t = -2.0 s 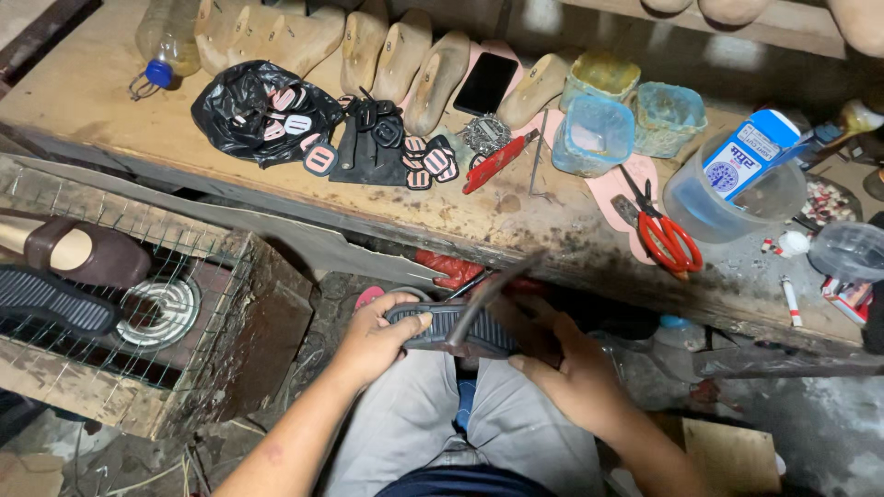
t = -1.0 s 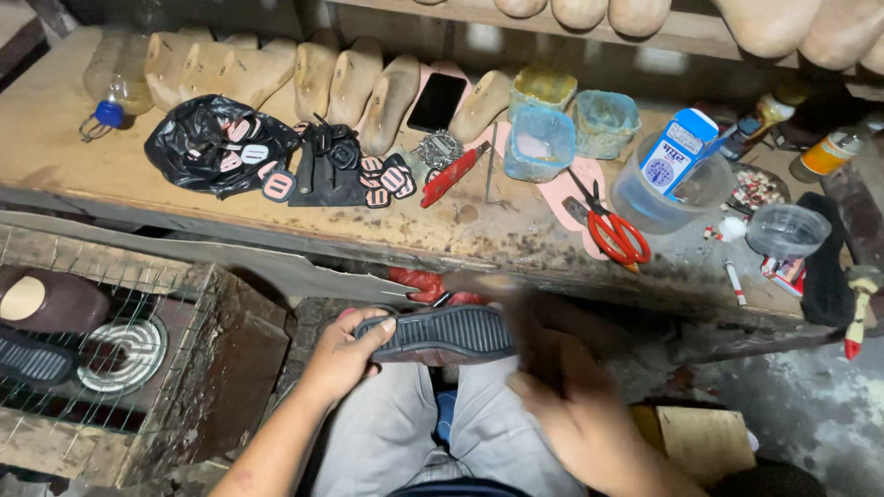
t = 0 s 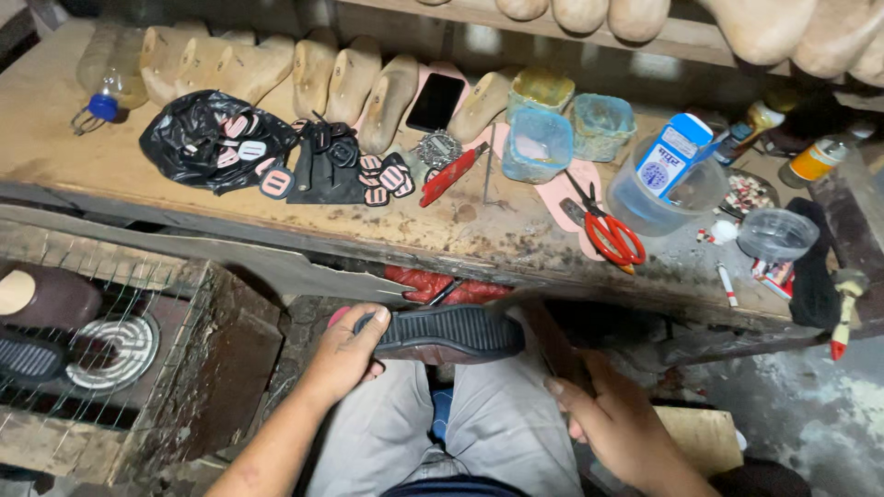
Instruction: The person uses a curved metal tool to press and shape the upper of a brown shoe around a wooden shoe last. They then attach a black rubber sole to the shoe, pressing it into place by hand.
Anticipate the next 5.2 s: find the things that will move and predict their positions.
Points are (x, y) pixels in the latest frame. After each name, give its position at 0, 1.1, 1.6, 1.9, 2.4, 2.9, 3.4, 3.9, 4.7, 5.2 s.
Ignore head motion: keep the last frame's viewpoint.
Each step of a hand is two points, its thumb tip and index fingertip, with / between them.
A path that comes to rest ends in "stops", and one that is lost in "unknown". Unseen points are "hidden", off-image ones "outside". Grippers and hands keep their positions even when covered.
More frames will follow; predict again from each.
brown shoe with black sole on wooden last: (442, 335) (358, 403) (355, 401) (363, 391) (369, 398) (366, 397) (370, 397) (347, 353) (334, 388) (347, 336)
curved metal cobbler's hammer: (550, 342) (437, 364) (432, 354) (422, 349) (441, 352) (425, 337) (434, 319) (440, 360) (455, 427) (440, 389)
left hand: (382, 313)/(389, 318) (312, 328)/(330, 309) (324, 331)/(319, 320) (351, 331)/(336, 316) (345, 343)/(349, 315) (323, 332)/(347, 307) (346, 332)/(357, 314) (353, 361)/(336, 306) (316, 386)/(334, 370) (341, 361)/(320, 326)
right hand: (559, 388)/(567, 384) (409, 381)/(419, 385) (396, 373)/(407, 376) (388, 388)/(415, 379) (406, 368)/(416, 367) (394, 372)/(403, 368) (404, 344)/(409, 341) (438, 310)/(441, 320) (412, 465)/(433, 444) (390, 417)/(413, 418)

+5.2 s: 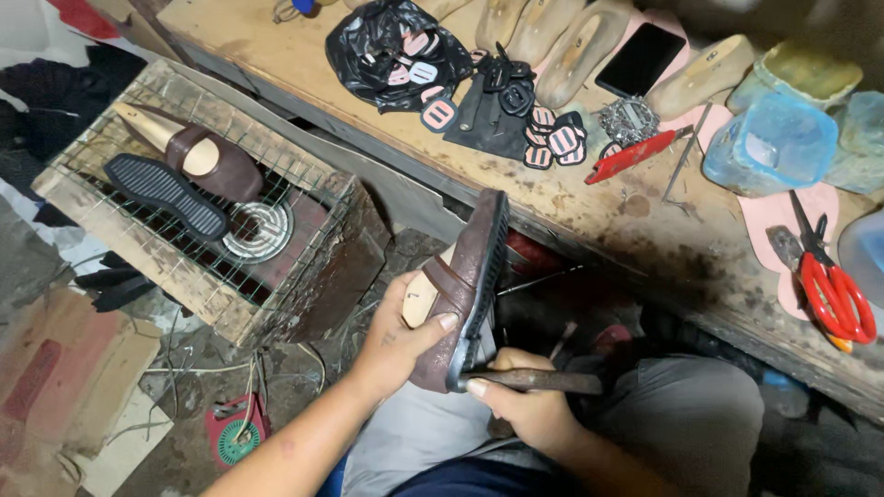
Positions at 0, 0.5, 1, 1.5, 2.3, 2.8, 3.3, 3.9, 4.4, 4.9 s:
brown shoe with black sole on wooden last: (457, 293) (449, 287) (459, 294) (460, 289) (458, 294) (443, 361) (452, 372) (457, 377) (447, 376) (454, 384)
curved metal cobbler's hammer: (532, 381) (526, 370) (548, 352) (551, 329) (529, 372) (541, 375) (526, 377) (545, 349) (537, 337) (535, 320)
left hand: (446, 316)/(434, 273) (441, 312)/(428, 276) (460, 332)/(435, 281) (461, 324)/(432, 275) (448, 331)/(438, 295) (410, 258)/(448, 265) (434, 262)/(464, 276) (460, 265)/(460, 276) (440, 274)/(437, 282) (443, 280)/(448, 290)
right hand: (473, 386)/(495, 396) (475, 363)/(497, 377) (503, 346)/(518, 359) (494, 334)/(525, 350) (484, 392)/(513, 344) (512, 391)/(509, 395) (480, 407)/(487, 400) (502, 380)/(513, 381) (495, 353)/(512, 355) (500, 315)/(507, 321)

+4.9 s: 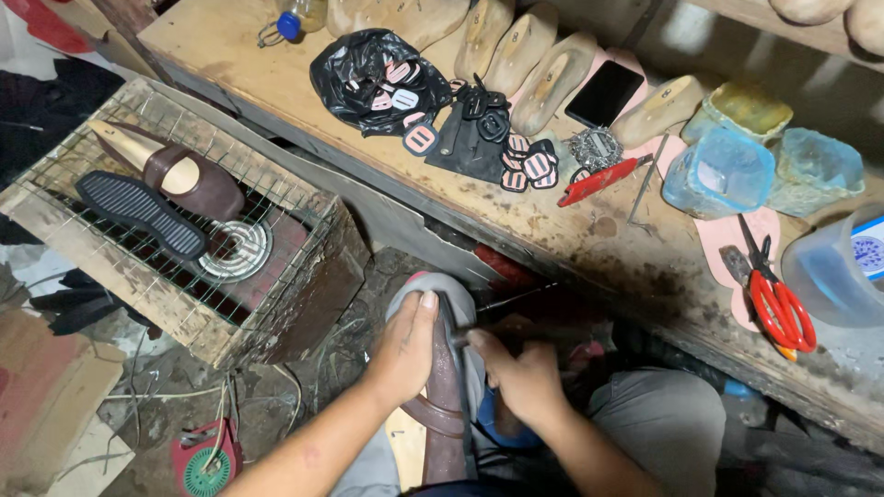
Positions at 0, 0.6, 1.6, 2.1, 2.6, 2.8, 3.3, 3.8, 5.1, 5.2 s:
brown shoe with black sole on wooden last: (437, 400) (437, 398) (448, 356) (454, 389) (412, 417) (417, 379) (401, 302) (430, 279) (515, 333) (516, 337)
curved metal cobbler's hammer: (514, 335) (514, 369) (548, 397) (541, 391) (497, 483) (501, 453) (512, 426) (553, 378) (589, 386) (605, 388)
left hand: (425, 298)/(430, 308) (465, 374)/(441, 300) (477, 406)/(448, 307) (475, 431)/(449, 342) (363, 388)/(421, 375) (398, 359)/(441, 361) (427, 325)/(416, 286) (462, 355)/(445, 284) (486, 290)/(483, 275) (484, 291)/(476, 288)
right hand: (480, 331)/(487, 337) (497, 323)/(502, 351) (488, 384)/(508, 389) (503, 391)/(513, 387) outside/(450, 495) (450, 467)/(456, 433) (454, 430)/(478, 434) (497, 411)/(511, 349) (569, 402)/(594, 362) (584, 399)/(600, 357)

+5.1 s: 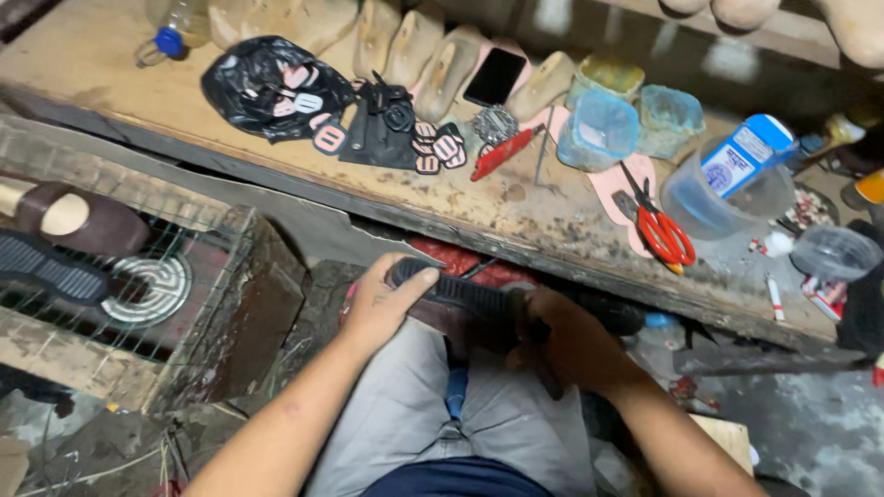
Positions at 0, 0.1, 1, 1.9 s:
brown shoe with black sole on wooden last: (459, 306) (461, 312) (451, 312) (424, 308)
curved metal cobbler's hammer: (533, 338) (547, 337) (550, 337) (464, 299)
left hand: (423, 271)/(418, 259) (423, 275)/(415, 275) (417, 276)/(410, 273) (412, 286)/(408, 280)
right hand: (519, 358)/(533, 317) (531, 351)/(537, 310) (501, 354)/(520, 343) (435, 322)/(446, 309)

